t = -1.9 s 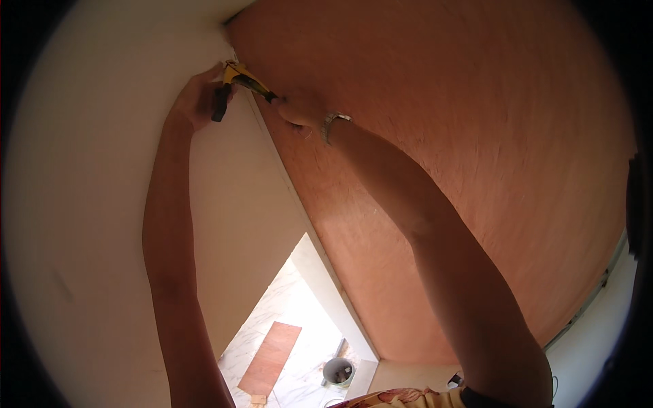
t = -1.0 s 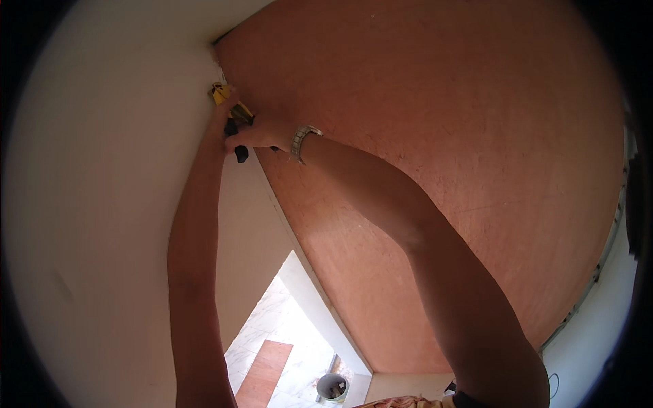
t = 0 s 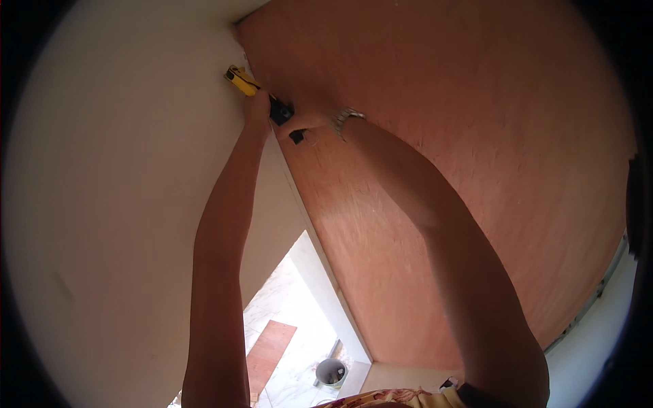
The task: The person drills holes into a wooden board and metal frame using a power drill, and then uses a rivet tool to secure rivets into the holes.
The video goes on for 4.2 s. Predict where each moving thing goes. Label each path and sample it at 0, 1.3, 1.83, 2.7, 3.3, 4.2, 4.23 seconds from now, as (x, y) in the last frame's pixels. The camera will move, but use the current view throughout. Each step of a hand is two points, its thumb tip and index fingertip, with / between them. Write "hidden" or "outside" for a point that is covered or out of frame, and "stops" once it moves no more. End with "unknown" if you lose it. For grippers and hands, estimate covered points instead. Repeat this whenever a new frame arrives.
yellow hand rivet tool with black grips: (253, 91) (309, 35) (286, 14) (277, 28) (267, 41) outside outside
left hand: (269, 80)/(268, 85) (327, 167)/(320, 154) (344, 164)/(339, 143) (368, 146)/(362, 125) (365, 157)/(358, 138) outside outside
right hand: (283, 135)/(288, 115) (314, 89)/(331, 93) (285, 51)/(297, 44) (296, 53)/(308, 62) (294, 66)/(300, 74) outside outside

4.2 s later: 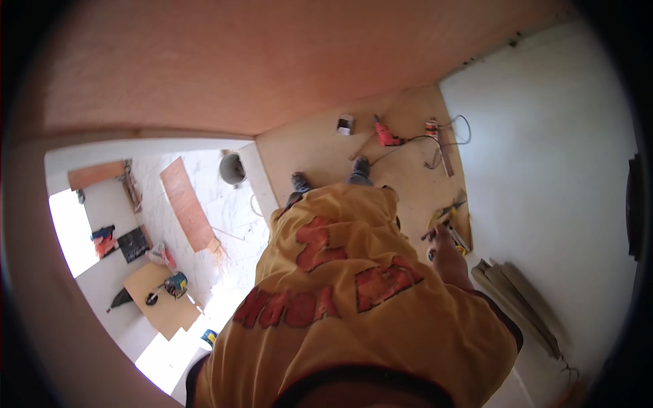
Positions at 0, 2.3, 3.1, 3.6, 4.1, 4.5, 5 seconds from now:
yellow hand rivet tool with black grips: (439, 219) (316, 125) stops
red corded power drill: (385, 134) (385, 134) (366, 134) (371, 131) hidden hidden hidden
left hand: (269, 240)/(265, 238) outside (246, 20)/(236, 0) (244, 11)/outside (240, 8)/outside outside unknown
right hand: (426, 218)/(425, 223) (337, 146)/(339, 146) (366, 137)/(370, 137) (362, 132)/(373, 124) (361, 119)/(367, 113) (330, 1)/outside unknown

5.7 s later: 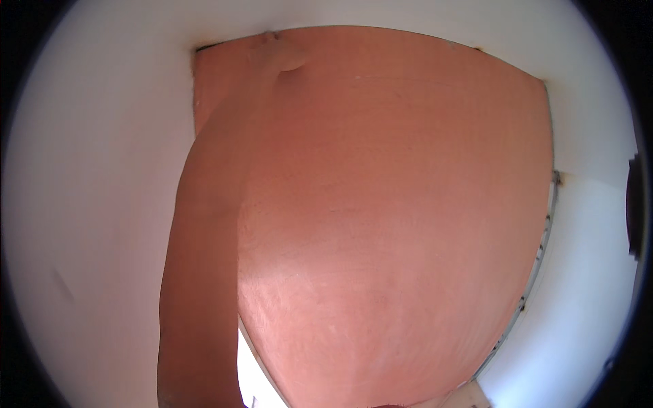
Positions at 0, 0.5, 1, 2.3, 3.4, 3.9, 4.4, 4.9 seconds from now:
red corded power drill: hidden outside (447, 386) hidden hidden hidden hidden hidden
left hand: (300, 51)/(279, 35) (382, 123)/(378, 86) (423, 380)/(464, 358) outside (236, 5)/outside outside (249, 1)/outside (248, 4)/outside
right hand: (394, 354)/(403, 339) outside (457, 361)/(436, 369) outside outside outside outside outside

